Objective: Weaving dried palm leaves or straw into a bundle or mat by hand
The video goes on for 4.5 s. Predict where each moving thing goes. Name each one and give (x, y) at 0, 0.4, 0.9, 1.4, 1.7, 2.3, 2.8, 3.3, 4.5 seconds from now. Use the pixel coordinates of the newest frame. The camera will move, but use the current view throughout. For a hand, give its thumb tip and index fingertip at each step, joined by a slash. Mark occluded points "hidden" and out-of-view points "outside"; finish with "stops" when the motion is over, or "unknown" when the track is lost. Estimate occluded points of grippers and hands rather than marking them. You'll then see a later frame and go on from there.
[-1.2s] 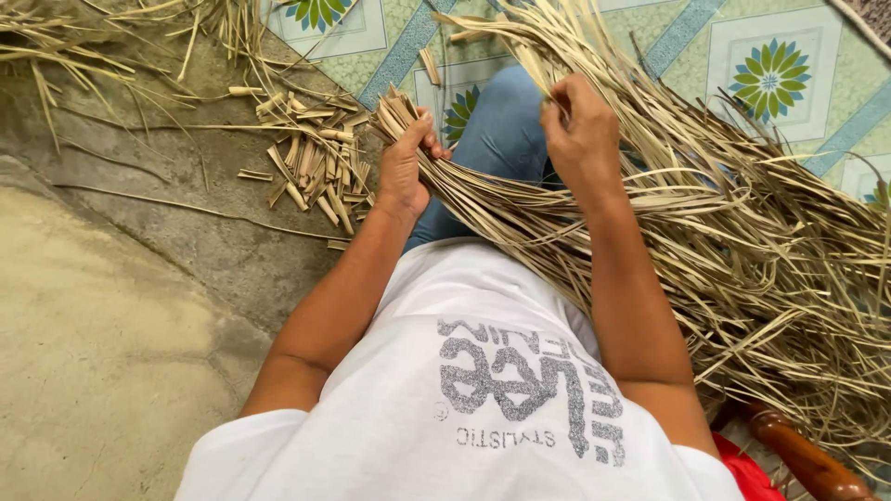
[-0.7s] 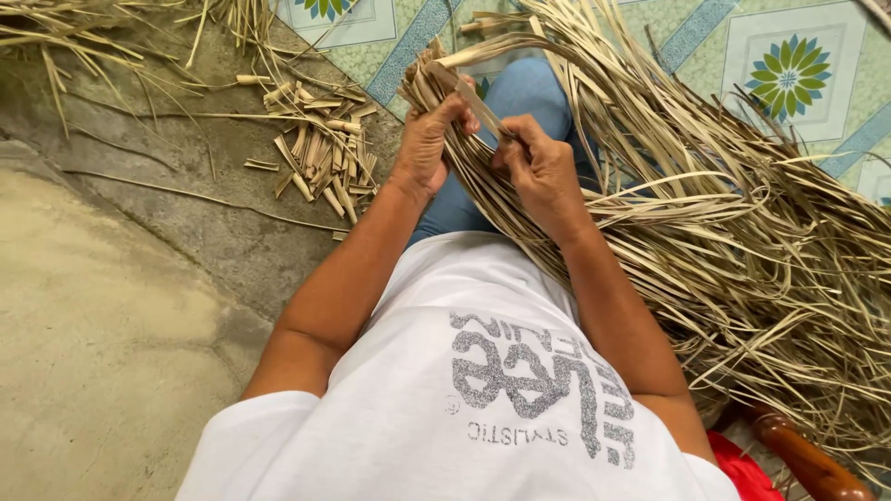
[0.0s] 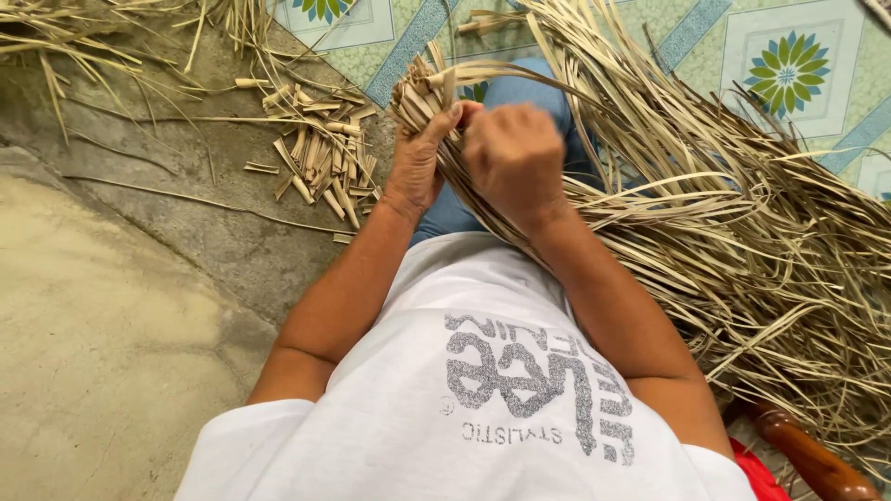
bundle of dried palm strips with aligned ends: (494, 213) (512, 198) (508, 224) (516, 209) (510, 201) (507, 194) (507, 198) (517, 195) (510, 202)
loose bunch of dried palm strips: (640, 109) (640, 109) (640, 109) (640, 109) (640, 109) (640, 109) (667, 111) (676, 114) (649, 109)
left hand: (461, 104)/(467, 103) (470, 114)/(459, 95) (469, 115)/(464, 110) (462, 112)/(459, 102) (468, 96)/(470, 85) (455, 105)/(453, 116) (453, 107)/(449, 129) (467, 95)/(464, 108) (456, 105)/(463, 100)
right hand: (474, 127)/(477, 107) (528, 67)/(525, 90) (487, 165)/(487, 153) (549, 60)/(558, 63) (505, 100)/(505, 106) (546, 67)/(588, 33) (580, 75)/(581, 42) (575, 76)/(566, 58) (490, 132)/(493, 127)

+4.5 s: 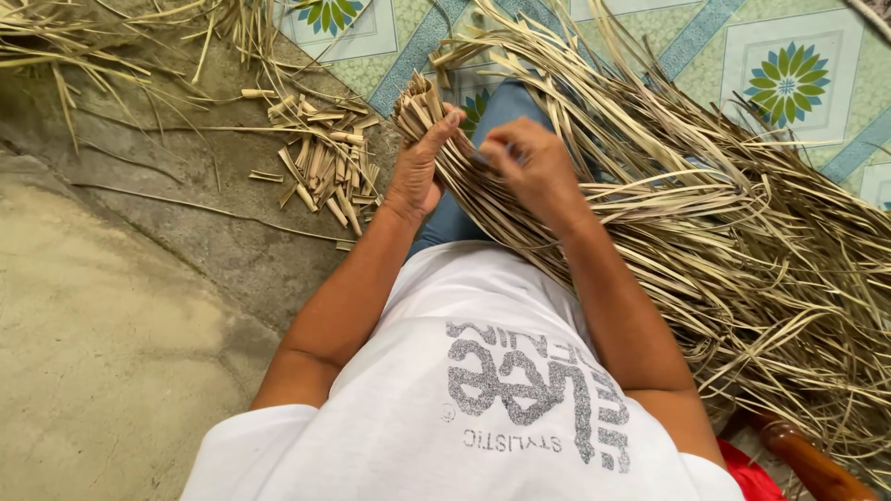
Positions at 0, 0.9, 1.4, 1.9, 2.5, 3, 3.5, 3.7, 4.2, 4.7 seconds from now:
left hand: (455, 117)/(461, 112) (469, 107)/(467, 91) (470, 106)/(471, 102) (456, 116)/(459, 123) (462, 117)/(459, 112) (472, 100)/(475, 106) (470, 99)/(476, 105) (476, 106)/(475, 102) (475, 104)/(482, 97) (479, 111)/(474, 87)
right hand: (488, 144)/(491, 139) (523, 108)/(517, 109) (490, 120)/(483, 129) (516, 94)/(539, 70) (527, 84)/(534, 85) (521, 120)/(513, 123) (512, 98)/(506, 92) (493, 110)/(487, 102) (510, 75)/(493, 86) (477, 86)/(468, 49)

